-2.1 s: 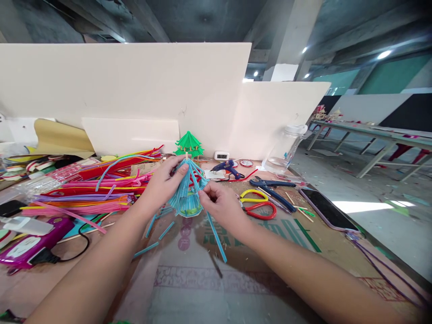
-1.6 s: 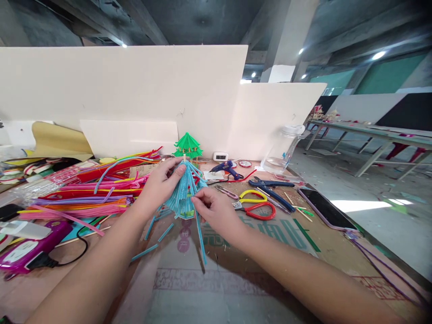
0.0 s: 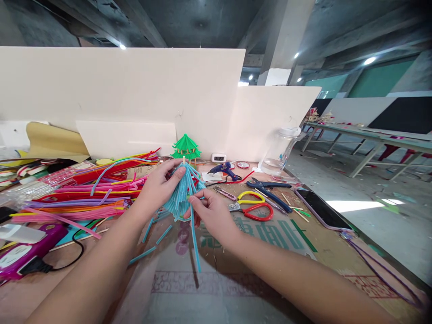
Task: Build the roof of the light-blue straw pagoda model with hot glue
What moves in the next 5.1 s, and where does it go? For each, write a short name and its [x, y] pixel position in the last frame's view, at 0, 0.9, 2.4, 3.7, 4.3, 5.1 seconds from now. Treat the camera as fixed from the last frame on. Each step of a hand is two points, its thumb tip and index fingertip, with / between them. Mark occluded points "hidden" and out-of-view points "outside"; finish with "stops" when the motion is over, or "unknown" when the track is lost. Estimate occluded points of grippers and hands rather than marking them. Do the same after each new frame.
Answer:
light-blue straw pagoda model: [182, 193] [182, 193] [184, 190] [193, 194] [198, 187] [195, 191]
long light-blue straw: [193, 227] [195, 228] [182, 223] [193, 221] [204, 213] [203, 225]
left hand: [185, 168]/[186, 162] [186, 169]/[187, 163] [183, 168]/[185, 159] [193, 177]/[199, 165] [196, 185]/[197, 164] [193, 186]/[196, 165]
right hand: [189, 197]/[192, 203] [188, 195]/[193, 200] [183, 207]/[187, 213] [195, 195]/[200, 202] [209, 182]/[212, 190] [199, 187]/[207, 194]

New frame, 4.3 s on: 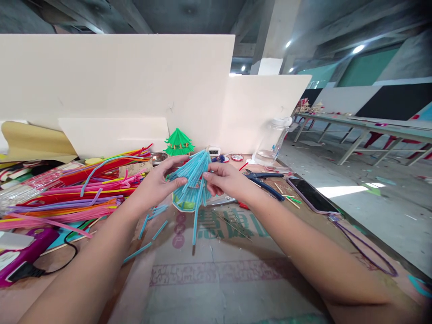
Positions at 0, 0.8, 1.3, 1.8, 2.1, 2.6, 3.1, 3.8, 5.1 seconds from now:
long light-blue straw: [198, 206] [197, 217] [196, 217] [201, 212] [195, 212] [212, 200] [217, 200] [212, 198] [212, 198]
left hand: [189, 179]/[189, 157] [186, 180]/[189, 158] [182, 173]/[187, 159] [182, 173]/[187, 159] [180, 172]/[184, 159] [180, 167]/[180, 157] [184, 164]/[183, 155] [195, 144]/[192, 150] [190, 145]/[189, 150]
right hand: [202, 175]/[205, 183] [192, 180]/[200, 187] [195, 177]/[203, 186] [195, 175]/[201, 184] [193, 185]/[198, 179] [202, 185]/[196, 167] [205, 180]/[212, 187] [228, 169]/[232, 164] [214, 170]/[213, 164]

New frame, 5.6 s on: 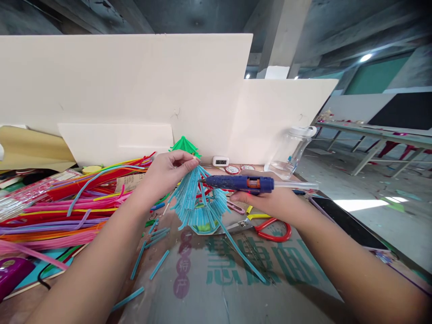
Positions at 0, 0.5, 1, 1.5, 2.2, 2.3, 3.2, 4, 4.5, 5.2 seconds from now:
right hand: [232, 198]/[225, 181] [228, 195]/[223, 176] [227, 196]/[222, 174] [226, 197]/[221, 175] [230, 196]/[229, 187] [231, 197]/[229, 186] [234, 200]/[225, 179] [229, 199]/[229, 178] [227, 203]/[230, 184] [234, 208]/[236, 200]

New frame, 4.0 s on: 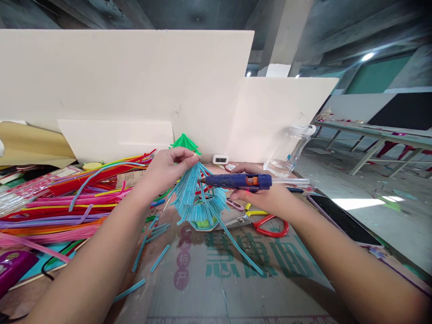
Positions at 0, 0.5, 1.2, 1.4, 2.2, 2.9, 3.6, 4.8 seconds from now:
dark blue hot glue gun: [240, 182] [239, 184] [243, 186] [247, 182] [246, 179] [236, 190] [235, 194] [234, 197]
right hand: [229, 195]/[229, 175] [227, 198]/[230, 181] [233, 204]/[236, 196] [238, 197]/[229, 187] [234, 194]/[236, 179] [227, 206]/[232, 192] [224, 213]/[230, 197] [226, 216]/[229, 197]

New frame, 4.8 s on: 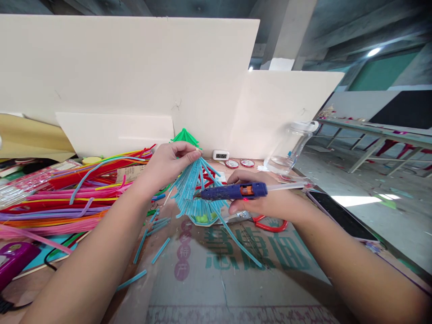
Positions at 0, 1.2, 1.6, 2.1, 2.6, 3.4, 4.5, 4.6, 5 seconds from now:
long light-blue straw: [225, 225] [225, 225] [225, 225] [225, 225] [225, 225] [225, 225] [225, 225] [225, 225] [247, 227]
dark blue hot glue gun: [235, 192] [239, 186] [239, 185] [240, 182] [242, 180] [254, 159] [229, 168] stops
right hand: [227, 211]/[229, 192] [229, 203]/[230, 181] [227, 202]/[229, 181] [227, 198]/[232, 179] [227, 194]/[234, 174] [242, 168]/[251, 159] [244, 173]/[248, 185] [237, 193]/[245, 208] [233, 207]/[232, 218]

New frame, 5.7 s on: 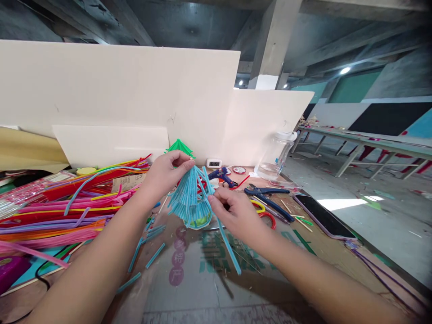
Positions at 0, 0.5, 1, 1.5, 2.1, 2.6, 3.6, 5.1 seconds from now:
long light-blue straw: [220, 224] [219, 234] [213, 231] [211, 229] [210, 226] [205, 220] [202, 223] [210, 224]
left hand: [196, 161]/[191, 165] [199, 162]/[193, 166] [199, 163]/[194, 165] [199, 163]/[194, 166] [198, 163]/[194, 166] [198, 163]/[193, 165] [197, 163]/[193, 166] [208, 176]/[204, 162]
right hand: [210, 197]/[222, 211] [209, 208]/[222, 219] [205, 206]/[215, 218] [204, 204]/[211, 217] [203, 203]/[209, 215] [199, 212]/[211, 226] [196, 211]/[200, 220] [219, 190]/[211, 185]

